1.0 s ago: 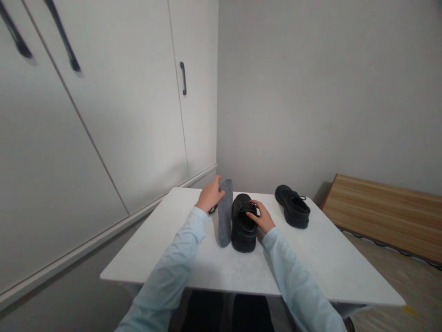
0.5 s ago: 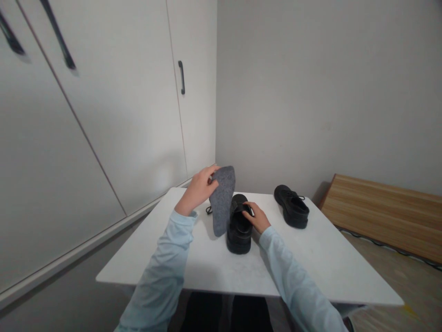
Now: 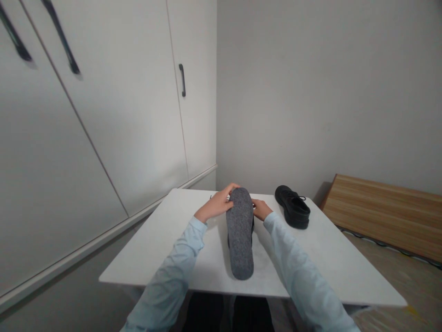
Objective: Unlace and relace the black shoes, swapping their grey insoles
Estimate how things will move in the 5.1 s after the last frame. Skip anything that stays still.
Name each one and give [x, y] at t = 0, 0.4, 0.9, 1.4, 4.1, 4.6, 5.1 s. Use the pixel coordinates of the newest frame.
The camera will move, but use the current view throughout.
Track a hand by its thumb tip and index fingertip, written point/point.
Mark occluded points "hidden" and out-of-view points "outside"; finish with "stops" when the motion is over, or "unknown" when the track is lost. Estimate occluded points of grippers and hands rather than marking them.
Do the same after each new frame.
grey felt insole: [240, 232] [234, 249] [245, 256] [251, 236] hidden hidden hidden
left hand: [230, 204]/[241, 190] [247, 212]/[251, 207] [243, 210]/[249, 211] [246, 214]/[245, 218] unknown

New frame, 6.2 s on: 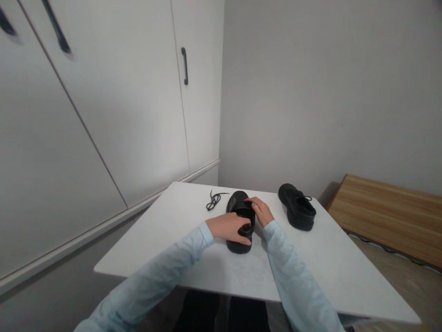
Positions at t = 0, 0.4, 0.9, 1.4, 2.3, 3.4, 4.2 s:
black shoelace: [214, 200] [214, 200] [214, 200] [214, 200] [214, 200] [224, 195] [205, 205]
left hand: [250, 246]/[245, 233] [249, 247]/[238, 237] [248, 246]/[237, 238] [247, 246]/[237, 239] [223, 194]/[226, 188] [227, 197]/[228, 199] [230, 201]/[230, 202]
right hand: [252, 204]/[244, 202] [252, 204]/[244, 203] [251, 204]/[243, 203] [248, 204]/[243, 203] [250, 206]/[243, 203] [249, 211]/[237, 209] [243, 212]/[235, 202]

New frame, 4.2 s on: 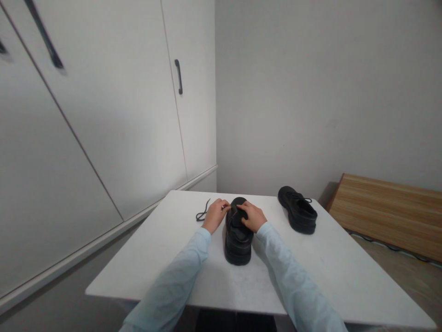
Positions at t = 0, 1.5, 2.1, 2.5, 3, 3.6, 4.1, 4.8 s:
left hand: [230, 207]/[230, 209] [232, 206]/[232, 207] [238, 214]/[238, 201] [239, 213]/[241, 205] [237, 207]/[238, 209] [237, 207]/[238, 211] [236, 208]/[243, 209] [245, 204]/[247, 205]
right hand: [243, 218]/[235, 208] [239, 210]/[237, 210] [245, 204]/[245, 205] [243, 204]/[243, 206] [240, 204]/[240, 208] [242, 211]/[241, 207] [243, 211]/[243, 212] [251, 207]/[251, 204]

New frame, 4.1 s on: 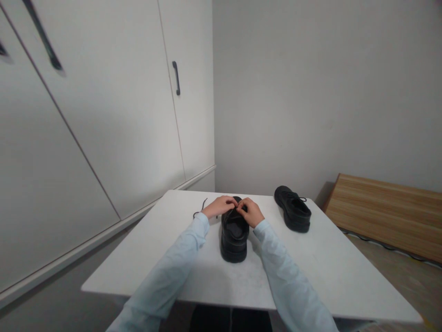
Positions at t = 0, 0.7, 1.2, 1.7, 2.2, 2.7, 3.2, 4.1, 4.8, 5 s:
black shoelace: [202, 211] [203, 212] [206, 212] [205, 212] [206, 212] [205, 212] [228, 211] [221, 213] stops
left hand: [232, 206]/[238, 208] [240, 203]/[243, 204] [245, 204]/[247, 206] [244, 205]/[247, 208] [246, 206]/[248, 204] [242, 201]/[244, 202] [235, 203]/[235, 206] [214, 198]/[214, 195] [210, 203]/[207, 202] [213, 200]/[212, 200]
right hand: [238, 210]/[238, 210] [246, 205]/[247, 203] [253, 209]/[252, 204] [250, 206]/[249, 204] [245, 205]/[248, 210] [247, 204]/[252, 210] [264, 195]/[266, 199] [265, 189]/[263, 197] [250, 194]/[250, 203] [249, 195]/[250, 203]

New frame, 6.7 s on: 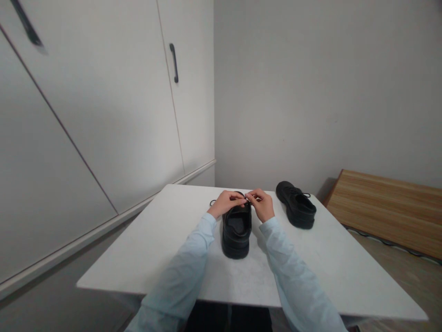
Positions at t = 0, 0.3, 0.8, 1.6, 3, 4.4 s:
black shoelace: [244, 199] [243, 197] [230, 197] [233, 186] [245, 154] [217, 213]
left hand: [246, 201]/[247, 202] [243, 195]/[242, 197] [236, 188]/[234, 191] [239, 172]/[236, 172] [253, 98]/[252, 103] [223, 191]/[220, 193]
right hand: [246, 194]/[247, 198] [243, 203]/[246, 191] [248, 212]/[244, 195] stops

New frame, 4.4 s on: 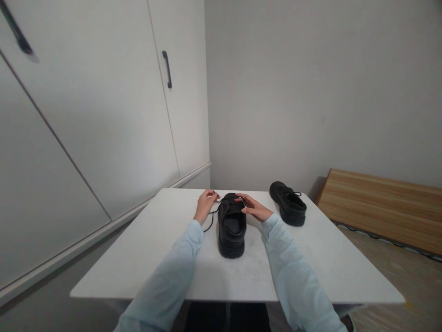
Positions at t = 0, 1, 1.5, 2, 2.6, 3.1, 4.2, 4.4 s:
black shoelace: [213, 215] [212, 218] [212, 219] [212, 220] [215, 215] [215, 209] [243, 195] [245, 195]
left hand: [218, 193]/[216, 195] [221, 204]/[222, 204] [223, 204]/[225, 203] [225, 203]/[225, 206] [221, 198]/[220, 197] [211, 199]/[207, 193] [227, 202]/[227, 201] [227, 202]/[228, 194]
right hand: [242, 211]/[236, 196] [230, 209]/[229, 205] [233, 204]/[226, 205] [230, 209]/[227, 208] [231, 207]/[229, 209] [232, 207]/[231, 208] [259, 186]/[261, 190] [270, 183]/[271, 188]

